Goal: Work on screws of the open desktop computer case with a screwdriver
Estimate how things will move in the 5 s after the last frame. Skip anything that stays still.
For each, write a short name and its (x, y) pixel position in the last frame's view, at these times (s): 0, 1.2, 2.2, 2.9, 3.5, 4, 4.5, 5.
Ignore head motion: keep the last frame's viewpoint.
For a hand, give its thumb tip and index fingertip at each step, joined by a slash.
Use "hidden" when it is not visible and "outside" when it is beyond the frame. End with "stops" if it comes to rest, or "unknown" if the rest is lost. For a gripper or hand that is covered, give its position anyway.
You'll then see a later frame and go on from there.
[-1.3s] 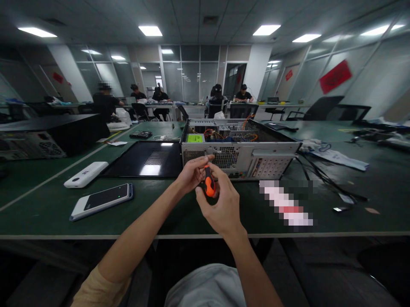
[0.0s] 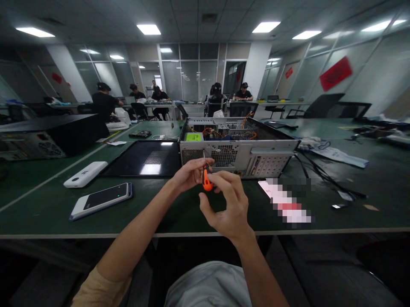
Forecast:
left hand: (207, 162)/(212, 163) (205, 170)/(208, 166) (205, 168)/(210, 172) (205, 168)/(213, 172) (208, 162)/(210, 170) (206, 162)/(211, 166) stops
right hand: (204, 193)/(207, 178) (206, 193)/(199, 186) (205, 189)/(213, 183) (204, 182)/(217, 193) (208, 185)/(210, 180) (207, 178)/(214, 191) (202, 183)/(209, 178) (202, 180)/(212, 177)

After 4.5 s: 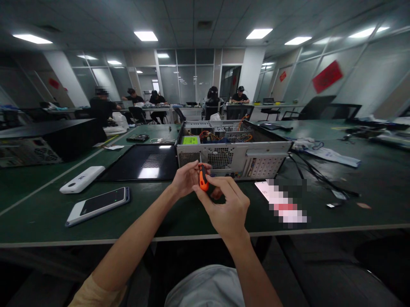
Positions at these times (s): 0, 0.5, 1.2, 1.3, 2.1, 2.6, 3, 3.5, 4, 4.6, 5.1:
orange and black screwdriver: (202, 176) (204, 173) (205, 172) (203, 173) (201, 175) (204, 174) (211, 172) (201, 175) stops
left hand: (201, 161)/(206, 167) (203, 163)/(206, 168) (201, 157)/(206, 167) (200, 155)/(205, 166) (204, 170)/(205, 162) (209, 174)/(205, 164) (208, 168)/(203, 162) (203, 170)/(197, 167) (208, 168)/(200, 167) stops
right hand: (199, 186)/(205, 180) (199, 182)/(208, 180) (201, 181)/(206, 174) (200, 182)/(206, 174) (196, 188)/(196, 179) (204, 186)/(200, 176) (210, 181)/(209, 170) (200, 191)/(195, 184) (199, 192)/(208, 182) (203, 192)/(200, 184) (197, 192)/(207, 175)

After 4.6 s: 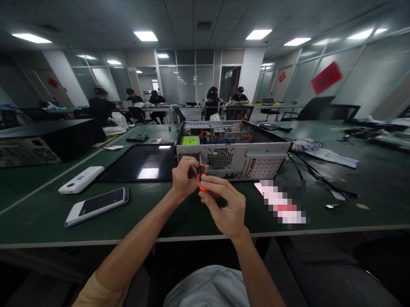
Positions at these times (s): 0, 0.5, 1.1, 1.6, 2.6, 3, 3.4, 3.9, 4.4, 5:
right hand: (202, 193)/(199, 185) (197, 193)/(206, 176) (201, 191)/(204, 176) (197, 192)/(204, 177) (197, 191)/(210, 178) (200, 194)/(198, 183) (195, 192)/(206, 176) (196, 192)/(201, 179) (205, 192)/(202, 179) (204, 190)/(205, 182)

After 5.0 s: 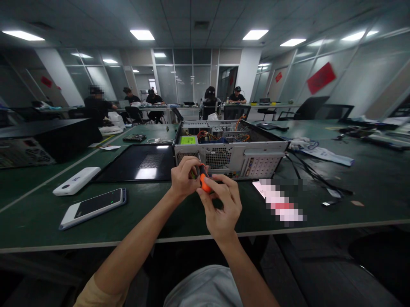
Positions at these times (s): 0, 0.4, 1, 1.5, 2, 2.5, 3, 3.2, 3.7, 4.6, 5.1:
right hand: (203, 190)/(204, 182) (205, 193)/(208, 183) (206, 189)/(207, 180) (204, 193)/(195, 181) (204, 188)/(211, 183) (205, 191)/(201, 182) (202, 193)/(203, 180) (203, 192)/(206, 181) (207, 194)/(201, 183) (201, 194)/(203, 179) (204, 193)/(197, 185)

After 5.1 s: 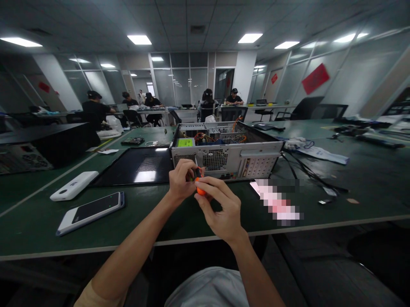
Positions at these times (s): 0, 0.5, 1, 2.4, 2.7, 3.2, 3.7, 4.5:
right hand: (201, 195)/(194, 186) (196, 193)/(200, 185) (202, 195)/(195, 188) (205, 194)/(195, 183) (198, 195)/(196, 181) (203, 192)/(199, 183) stops

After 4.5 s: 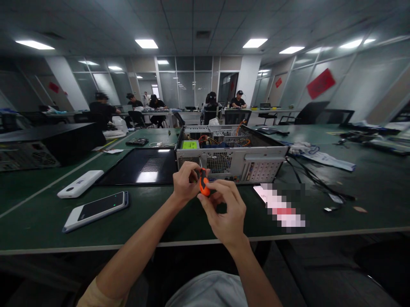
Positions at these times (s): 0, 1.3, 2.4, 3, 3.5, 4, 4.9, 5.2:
left hand: (209, 173)/(200, 171) (203, 173)/(203, 172) (205, 176)/(207, 171) (207, 175)/(208, 169) (206, 174)/(209, 166) (209, 174)/(208, 167) stops
right hand: (204, 195)/(206, 185) (206, 198)/(191, 186) (204, 188)/(209, 180) (201, 188)/(209, 184) (215, 182)/(214, 178) (205, 185)/(210, 199) (216, 191)/(218, 175) (210, 191)/(203, 182)

